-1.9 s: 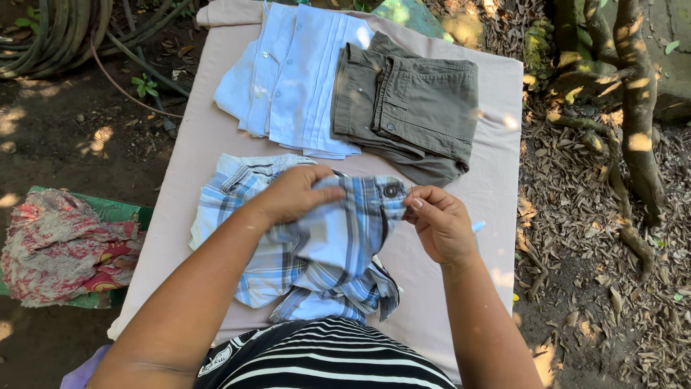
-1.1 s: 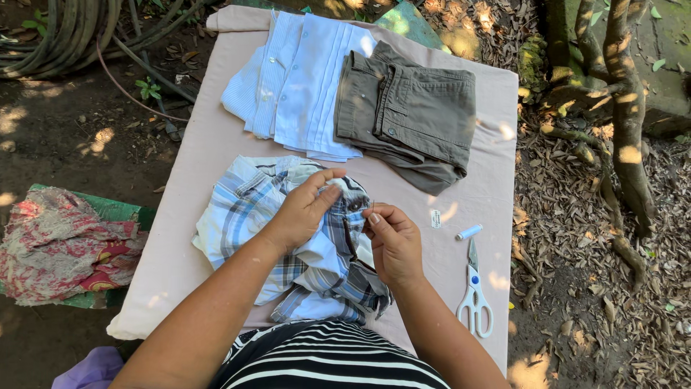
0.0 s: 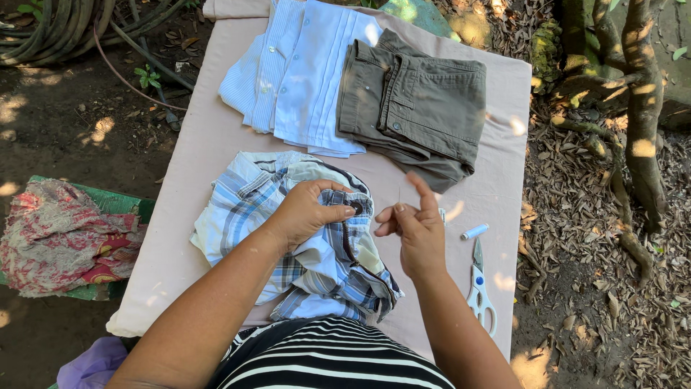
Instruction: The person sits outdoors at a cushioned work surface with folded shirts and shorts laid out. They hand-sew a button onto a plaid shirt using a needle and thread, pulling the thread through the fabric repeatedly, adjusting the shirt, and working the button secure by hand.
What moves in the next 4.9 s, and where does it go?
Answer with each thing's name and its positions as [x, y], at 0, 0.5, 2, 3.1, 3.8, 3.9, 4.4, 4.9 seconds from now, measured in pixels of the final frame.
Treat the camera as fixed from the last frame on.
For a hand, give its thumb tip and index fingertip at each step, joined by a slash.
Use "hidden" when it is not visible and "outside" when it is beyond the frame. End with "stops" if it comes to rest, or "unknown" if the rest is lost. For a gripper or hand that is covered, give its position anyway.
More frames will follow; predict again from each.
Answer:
blue plaid garment: [296, 238] [289, 237] [276, 239] [273, 241] [266, 241] [265, 242] [259, 241] [254, 243]
sewing needle with thread: [398, 201] hidden hidden [344, 221] [343, 222] [343, 223] hidden hidden
left hand: [352, 214]/[352, 198] [347, 216]/[347, 202] [333, 209]/[332, 201] [334, 213]/[328, 201] [333, 219]/[332, 204] [329, 225]/[331, 212] [336, 257]/[341, 246] [338, 259]/[345, 250]
right hand: [399, 206]/[399, 187] [356, 221]/[349, 203] [391, 222]/[375, 211] [351, 228]/[347, 222] [348, 229]/[345, 225] [349, 233]/[345, 229] [353, 256]/[351, 251] [362, 267]/[358, 256]

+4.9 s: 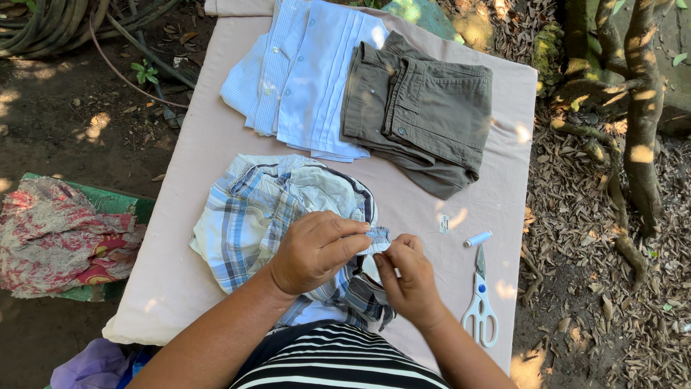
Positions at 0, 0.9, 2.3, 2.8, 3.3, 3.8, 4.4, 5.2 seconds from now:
blue plaid garment: [287, 233] [298, 231] [303, 228] [311, 243] [311, 244] [328, 243] [338, 252] [326, 252]
left hand: [360, 248]/[367, 240] [373, 253]/[382, 247] [374, 251]/[386, 243] [384, 244]/[386, 223] [381, 227]/[380, 213] [402, 223]/[401, 209] [413, 233]/[412, 220] [397, 233]/[394, 220]
right hand: [377, 256]/[375, 247] [413, 234]/[400, 229] [415, 232]/[401, 226] [392, 236]/[382, 233] [382, 231]/[373, 221] [407, 223]/[401, 219] [425, 227]/[414, 227] [409, 226]/[400, 227]

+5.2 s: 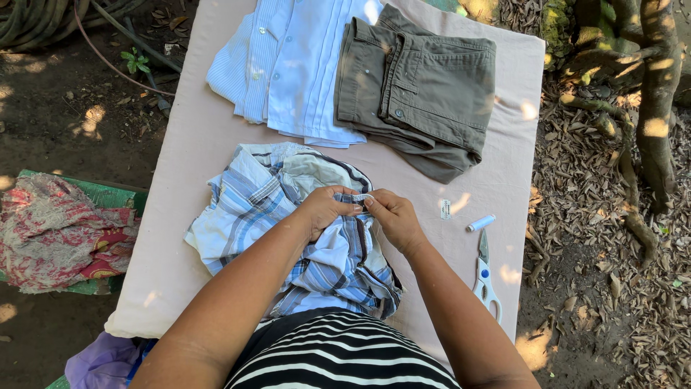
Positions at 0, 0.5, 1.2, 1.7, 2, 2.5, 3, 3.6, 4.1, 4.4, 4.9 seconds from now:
blue plaid garment: [293, 228] [271, 218] [263, 212] [265, 210] [268, 204] [268, 204] [272, 203] [287, 211] [290, 209] [295, 208] [297, 209]
left hand: [359, 208]/[359, 197] [331, 198]/[334, 190] [320, 192]/[322, 185] [320, 190]/[322, 182] [320, 185]/[322, 178] [321, 187]/[323, 179] [323, 182]/[324, 173] [336, 189]/[338, 177] [343, 198]/[341, 185] [351, 197]/[346, 184] [354, 198]/[349, 187]
right hand: [368, 201]/[362, 202] [342, 191]/[337, 195] [336, 191]/[327, 188] [330, 192]/[324, 187] [336, 184]/[327, 181] [329, 181]/[325, 183] [333, 186]/[330, 181] [349, 193]/[346, 188] [367, 190]/[365, 183] [382, 194]/[379, 188] [370, 209]/[365, 197]

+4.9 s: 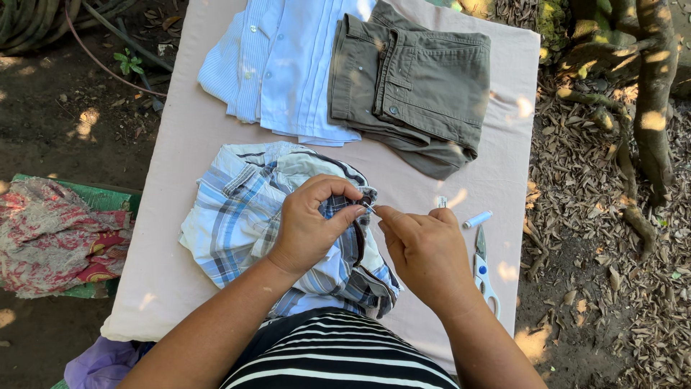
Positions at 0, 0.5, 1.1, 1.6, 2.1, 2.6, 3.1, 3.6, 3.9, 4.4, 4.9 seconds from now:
blue plaid garment: [288, 228] [273, 222] [272, 221] stops
sewing needle with thread: [370, 209] [348, 195] [346, 206] [344, 205] hidden hidden hidden hidden hidden hidden hidden
left hand: [361, 213]/[355, 198] [337, 202]/[345, 191] [335, 204]/[341, 192] [334, 205]/[342, 193] [338, 208]/[345, 196] [341, 247]/[348, 240] [340, 259]/[344, 252] [340, 261]/[341, 254] [338, 261]/[340, 257] [337, 270]/[339, 268] [340, 269]/[342, 267]
right hand: [382, 226]/[377, 212] [359, 214]/[352, 198] [356, 223]/[349, 210] [354, 223]/[349, 210] [354, 221]/[347, 209] [357, 245]/[355, 236] [350, 247]/[348, 239] [350, 249]/[347, 240] [361, 255]/[357, 246] [376, 238]/[363, 229] [371, 236]/[355, 227]

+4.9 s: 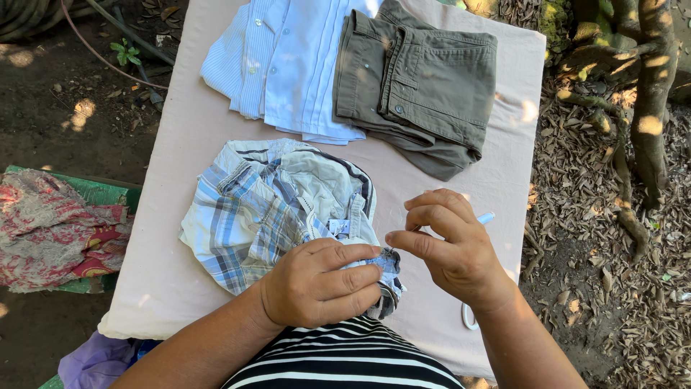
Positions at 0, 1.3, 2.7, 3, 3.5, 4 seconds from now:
left hand: [370, 292]/[373, 289] [375, 243]/[374, 228] [375, 238]/[385, 224] [373, 235]/[383, 221] [369, 224]/[377, 212] [368, 226]/[375, 215]
right hand: [407, 246]/[389, 236] [391, 225]/[379, 223] [378, 221]/[367, 215] [380, 224]/[369, 219] [376, 217]/[368, 210] [372, 222]/[364, 215]

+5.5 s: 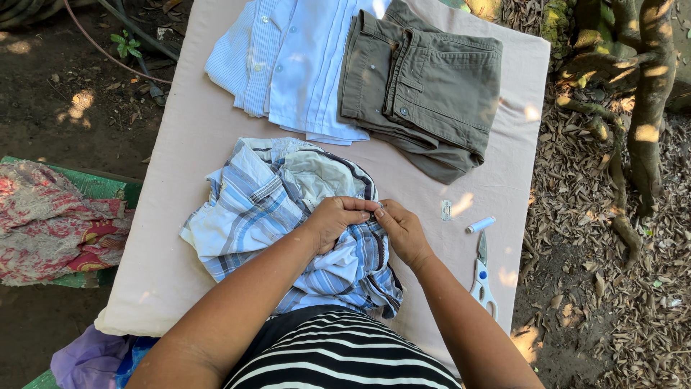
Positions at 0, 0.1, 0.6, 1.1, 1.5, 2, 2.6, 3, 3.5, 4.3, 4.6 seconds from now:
left hand: [367, 217]/[377, 209] [367, 217]/[377, 209] [367, 215]/[378, 207] [370, 218]/[382, 203] [370, 216]/[380, 203] [365, 241]/[367, 228] [375, 283]/[375, 269] [373, 283]/[374, 271] [373, 280]/[374, 270] stops
right hand: [379, 212]/[372, 216] [378, 212]/[372, 216] [390, 227]/[371, 212] [375, 215]/[371, 208] [375, 214]/[371, 208] [395, 231]/[386, 221] [393, 257]/[387, 249] [393, 256]/[383, 248] [384, 256]/[382, 248] stops

